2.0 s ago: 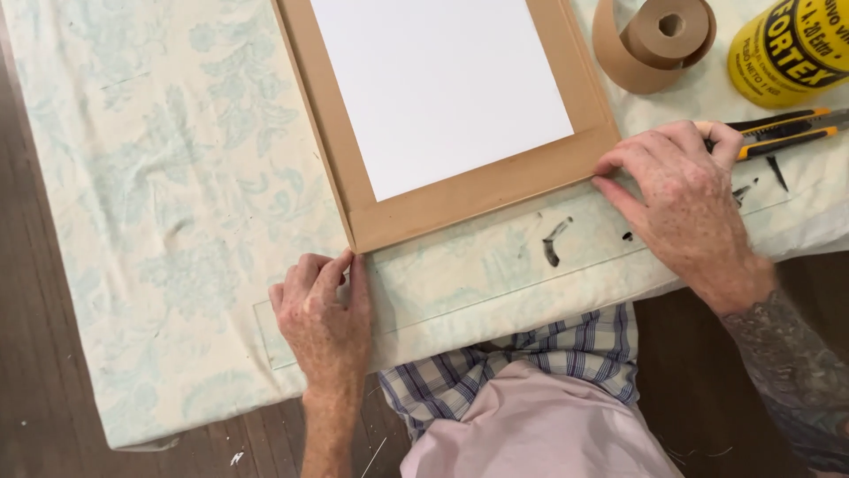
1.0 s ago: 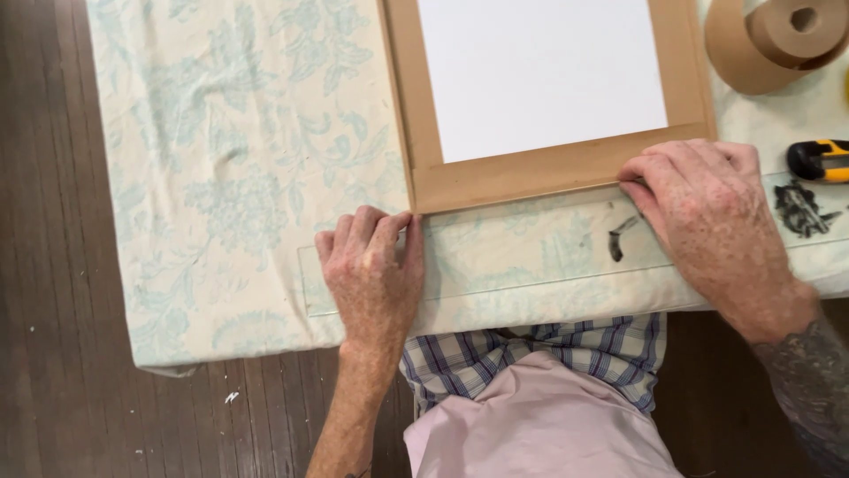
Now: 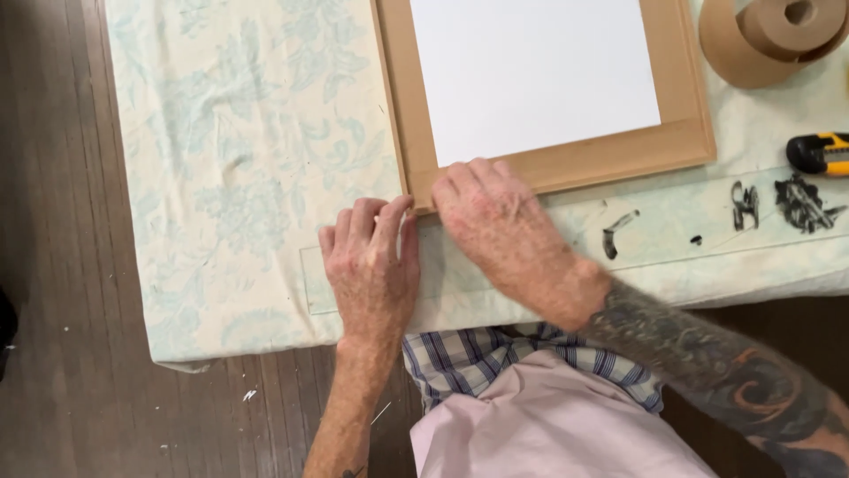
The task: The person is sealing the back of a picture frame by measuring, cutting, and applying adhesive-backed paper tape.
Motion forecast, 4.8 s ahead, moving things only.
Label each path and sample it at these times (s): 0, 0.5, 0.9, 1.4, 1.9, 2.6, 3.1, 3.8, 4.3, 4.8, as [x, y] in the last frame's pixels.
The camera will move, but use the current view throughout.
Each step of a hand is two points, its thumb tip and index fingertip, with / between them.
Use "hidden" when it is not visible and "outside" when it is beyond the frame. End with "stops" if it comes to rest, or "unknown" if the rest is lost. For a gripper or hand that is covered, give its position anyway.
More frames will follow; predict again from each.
wooden block with a black stripe: hidden hidden hidden hidden hidden hidden hidden outside outside [655, 76]
left hand: [409, 212]/[407, 201] [419, 215]/[407, 213] [415, 210]/[407, 217] [396, 209]/[399, 223] [401, 207]/[411, 206] [409, 225]/[407, 219] [436, 207]/[452, 205] [462, 210]/[425, 218] [462, 237]/[441, 204] [447, 247]/[418, 217]
right hand: [476, 210]/[452, 192] [652, 194]/[661, 177] [630, 196]/[639, 177] [472, 208]/[475, 198] [468, 207]/[470, 196] [660, 179]/[675, 168] [570, 202]/[572, 183] outside unknown

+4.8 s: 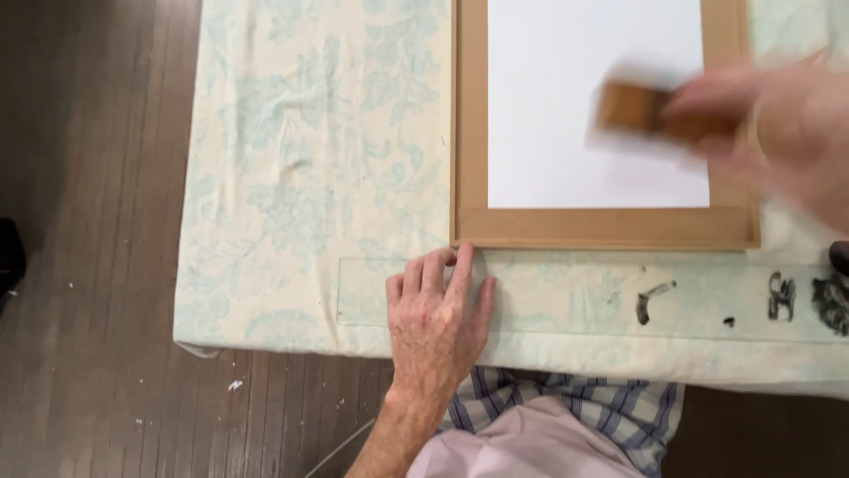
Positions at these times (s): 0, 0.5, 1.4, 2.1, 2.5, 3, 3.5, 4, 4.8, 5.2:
wooden block with a black stripe: [726, 158] [593, 218] [552, 212] [685, 209] [669, 237] [586, 235] [485, 248] [516, 224] [376, 216] [395, 198]
left hand: [488, 279]/[468, 247] [486, 285]/[454, 247] [490, 280]/[458, 242] [482, 283]/[456, 244] [475, 273]/[457, 247] [477, 278]/[444, 244] [455, 276]/[433, 291] [439, 279]/[416, 256] [446, 271]/[419, 244] [449, 272]/[420, 246]

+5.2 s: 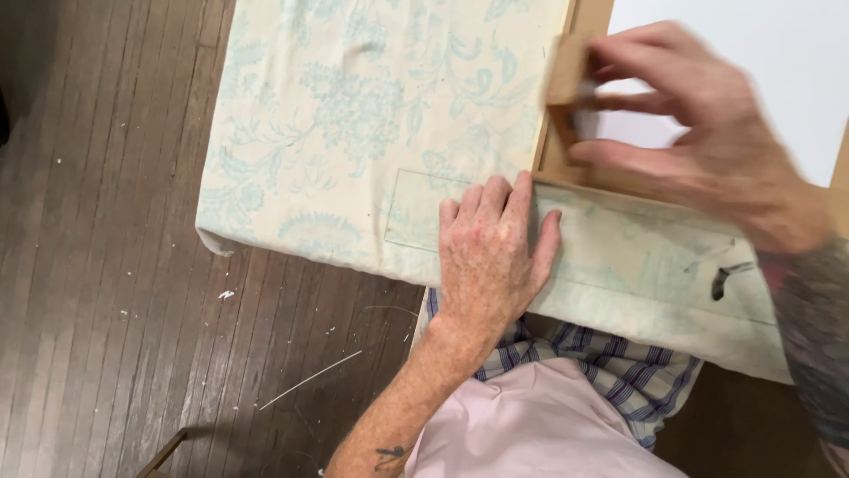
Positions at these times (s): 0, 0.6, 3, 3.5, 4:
wooden block with a black stripe: [570, 97] [638, 106] hidden hidden outside
left hand: [552, 213]/[525, 176] [532, 175]/[515, 190] [814, 275]/[833, 228] outside [744, 293]/[675, 246]
right hand: [580, 156]/[584, 42] [642, 150]/[622, 80] unknown

